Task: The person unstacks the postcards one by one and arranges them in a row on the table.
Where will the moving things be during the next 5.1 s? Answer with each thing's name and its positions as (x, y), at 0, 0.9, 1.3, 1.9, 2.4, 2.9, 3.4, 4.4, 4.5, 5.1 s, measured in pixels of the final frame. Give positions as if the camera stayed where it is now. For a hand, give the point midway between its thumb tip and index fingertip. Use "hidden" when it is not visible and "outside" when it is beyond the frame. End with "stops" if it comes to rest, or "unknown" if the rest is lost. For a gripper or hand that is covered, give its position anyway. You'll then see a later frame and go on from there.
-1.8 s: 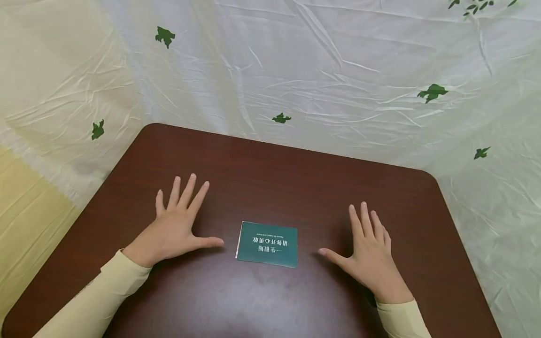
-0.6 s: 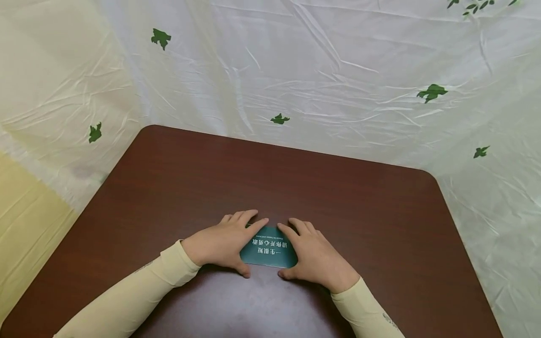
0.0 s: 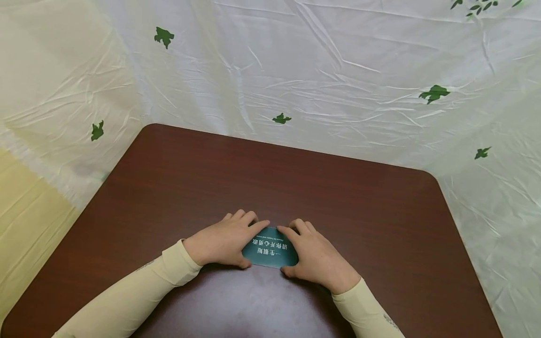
teal postcard with two lines of text: (270, 246) (268, 244) (254, 223) (191, 186) (184, 183) stops
left hand: (269, 241) (269, 238) (254, 217) (198, 180) (192, 178) (209, 178) (265, 228) (270, 239) stops
right hand: (288, 246) (288, 242) (274, 224) (217, 185) (211, 183) (228, 185) (275, 226) (281, 244) stops

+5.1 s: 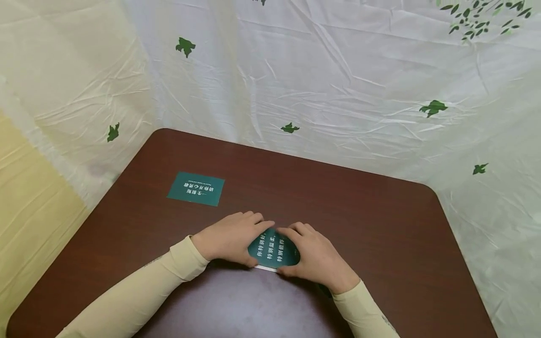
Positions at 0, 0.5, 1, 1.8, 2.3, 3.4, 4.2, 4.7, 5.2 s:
teal postcard with three lines of text: (275, 248) (269, 223) (254, 199) (246, 196) (245, 196) (251, 197) stops
left hand: (275, 241) (269, 219) (256, 196) (247, 192) (247, 192) (279, 237) (272, 249) (271, 246) (275, 241)
right hand: (286, 247) (282, 224) (269, 201) (261, 198) (261, 198) (287, 243) (287, 252) (285, 251) (287, 248)

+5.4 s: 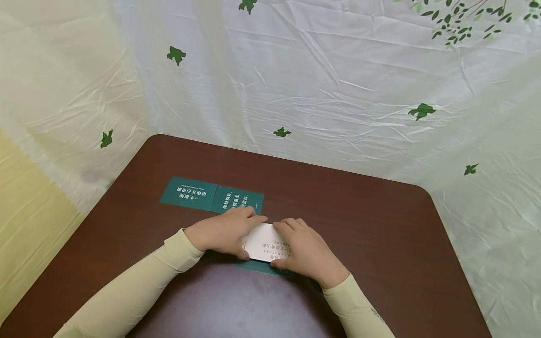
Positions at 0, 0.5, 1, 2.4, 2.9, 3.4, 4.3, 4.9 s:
white postcard with red pattern: (266, 242) (284, 216) (284, 213) (292, 211) stops
teal postcard with four large characters: (261, 267) (261, 267) (261, 267) (261, 267) (265, 255) (266, 256) (267, 253) (300, 236)
left hand: (268, 236) (286, 210) (284, 208) (268, 231) (262, 250) (262, 250) (265, 249) (298, 232)
right hand: (282, 242) (300, 218) (299, 215) (290, 242) (280, 257) (282, 257) (283, 256) (311, 238)

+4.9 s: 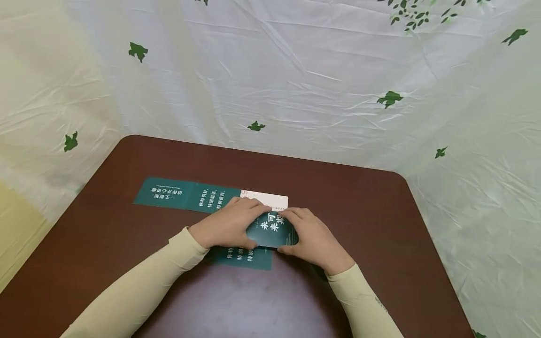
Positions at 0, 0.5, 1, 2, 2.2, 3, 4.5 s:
teal postcard with four large characters: (272, 229) (311, 212) (314, 212) (307, 212) stops
left hand: (273, 226) (310, 208) (313, 209) (294, 208) (277, 213) (243, 240) (239, 247)
right hand: (287, 230) (322, 213) (326, 213) (314, 207) (304, 210) (257, 249) (258, 249)

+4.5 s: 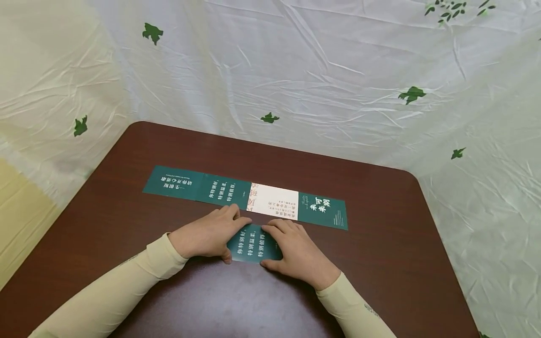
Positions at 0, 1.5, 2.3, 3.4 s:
teal postcard with three lines of text: (254, 243) (256, 243) (316, 222) (372, 219)
left hand: (251, 240) (254, 238) (315, 218) (371, 214)
right hand: (270, 242) (271, 242) (332, 224) (386, 218)

